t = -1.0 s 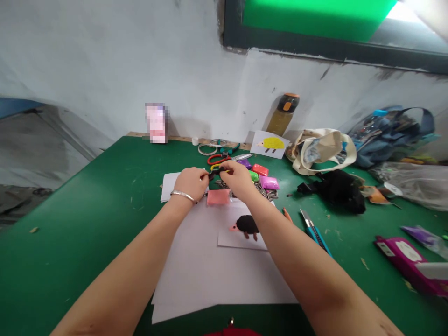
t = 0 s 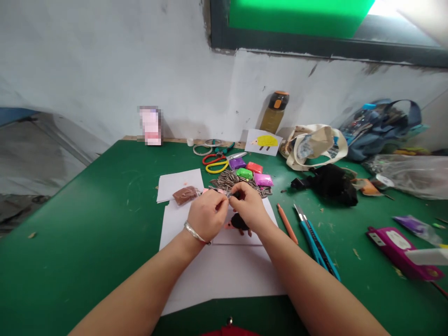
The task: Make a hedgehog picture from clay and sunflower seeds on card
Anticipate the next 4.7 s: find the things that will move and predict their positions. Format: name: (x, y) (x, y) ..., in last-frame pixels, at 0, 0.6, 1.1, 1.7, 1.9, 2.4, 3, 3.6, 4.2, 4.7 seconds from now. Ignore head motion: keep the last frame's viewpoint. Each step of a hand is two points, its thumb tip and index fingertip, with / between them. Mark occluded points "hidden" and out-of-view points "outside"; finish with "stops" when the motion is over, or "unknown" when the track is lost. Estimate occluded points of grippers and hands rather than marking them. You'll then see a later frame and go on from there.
black clay in clear plastic bag: (230, 196) (222, 193) (226, 198) (228, 194) (230, 196) (224, 195) (220, 200) (222, 201) (223, 207) (220, 203)
left hand: (225, 200)/(227, 208) (218, 194)/(221, 196) (222, 198)/(225, 203) (229, 203)/(233, 209) (227, 200)/(230, 202) (223, 198)/(222, 193) (229, 201)/(228, 197) (233, 198)/(231, 195) (228, 193)/(232, 193) (226, 187)/(226, 192)
right hand: (232, 198)/(232, 194) (233, 202)/(219, 200) (233, 197)/(225, 196) (233, 198)/(232, 193) (235, 198)/(236, 193) (234, 197)/(232, 185) (231, 200)/(227, 196) (226, 200)/(231, 201) (227, 198)/(224, 201) (230, 199)/(221, 192)

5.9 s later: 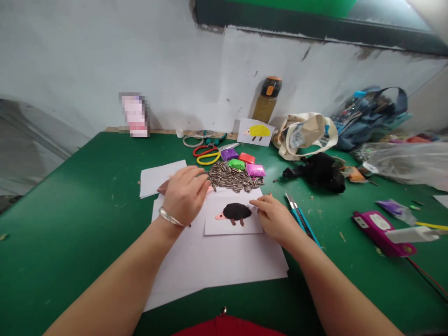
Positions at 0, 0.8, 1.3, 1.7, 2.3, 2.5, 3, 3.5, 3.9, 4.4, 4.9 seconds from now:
left hand: (207, 185)/(211, 179) (234, 228)/(231, 218) (216, 208)/(215, 210) (221, 211)/(223, 203) (234, 202)/(236, 206) (233, 199)/(235, 209) (235, 214)/(230, 221) (235, 213)/(230, 215) (226, 203)/(224, 211) (224, 203)/(224, 211) (238, 205)/(234, 218)
right hand: (262, 209)/(246, 205) (261, 213)/(244, 211) (261, 214)/(244, 213) (246, 208)/(240, 211) (233, 201)/(234, 211) (239, 201)/(238, 208) (255, 211)/(244, 216) (255, 217)/(238, 213) (253, 218)/(234, 216) (252, 213)/(235, 208) (239, 207)/(235, 212)

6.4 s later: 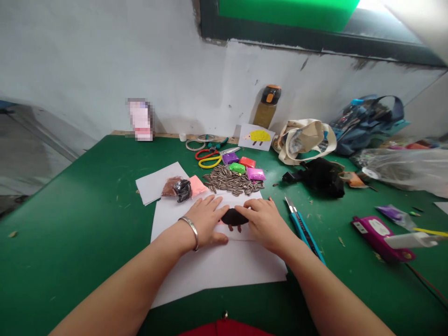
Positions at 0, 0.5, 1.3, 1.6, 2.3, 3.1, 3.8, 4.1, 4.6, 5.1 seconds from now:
right hand: (251, 216)/(235, 210) (257, 215)/(244, 210) (257, 218)/(242, 217) (253, 217)/(244, 220) (248, 215)/(249, 224) (254, 216)/(248, 220) (254, 216)/(248, 221) (250, 216)/(248, 222) (254, 222)/(244, 224) (254, 219)/(243, 219)

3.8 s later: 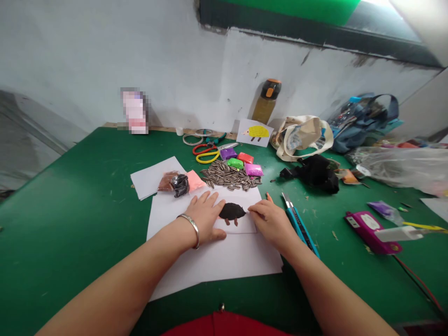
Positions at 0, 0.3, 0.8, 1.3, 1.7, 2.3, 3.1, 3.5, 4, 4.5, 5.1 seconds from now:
left hand: (224, 236)/(225, 204) (224, 236)/(225, 205) (224, 236)/(225, 204) (224, 236)/(225, 204) (224, 236)/(225, 204) (224, 235)/(227, 205) (221, 236)/(225, 209) (220, 238)/(225, 210) (221, 240)/(227, 215) (221, 241)/(227, 215) (222, 248)/(229, 224)
right hand: (251, 211)/(245, 216) (247, 211)/(245, 218) (251, 217)/(241, 220) (250, 214)/(240, 215) (250, 213)/(237, 207) (250, 213)/(234, 207) (241, 218)/(229, 211) (236, 227)/(224, 221) (240, 225)/(238, 224) (239, 221)/(239, 225) (241, 226)/(229, 226)

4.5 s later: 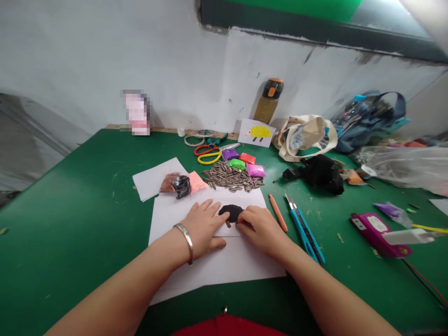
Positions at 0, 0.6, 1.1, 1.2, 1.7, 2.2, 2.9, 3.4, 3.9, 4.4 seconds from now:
left hand: (224, 243)/(229, 216) (225, 250)/(232, 226) (226, 251)/(232, 229) (225, 250)/(232, 225) (219, 232)/(221, 215) (219, 229)/(218, 215) (220, 231)/(218, 215) (221, 233)/(218, 218) (220, 232)/(222, 213) (222, 237)/(224, 209)
right hand: (242, 223)/(242, 226) (245, 227)/(232, 227) (244, 229)/(233, 229) (246, 226)/(232, 224) (245, 219)/(236, 215) (235, 218)/(224, 211) (233, 214)/(222, 207) (237, 212)/(223, 206) (247, 212)/(234, 214) (256, 214)/(238, 210)

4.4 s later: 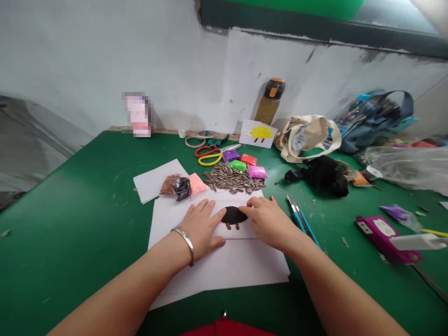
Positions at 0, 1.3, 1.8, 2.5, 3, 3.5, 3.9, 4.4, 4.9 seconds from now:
right hand: (257, 217)/(238, 213) (256, 213)/(245, 216) (255, 215)/(244, 222) (253, 217)/(239, 220) (257, 218)/(238, 214) (256, 219)/(243, 222) (255, 221)/(238, 216) (252, 221)/(231, 215) (245, 227)/(228, 222)

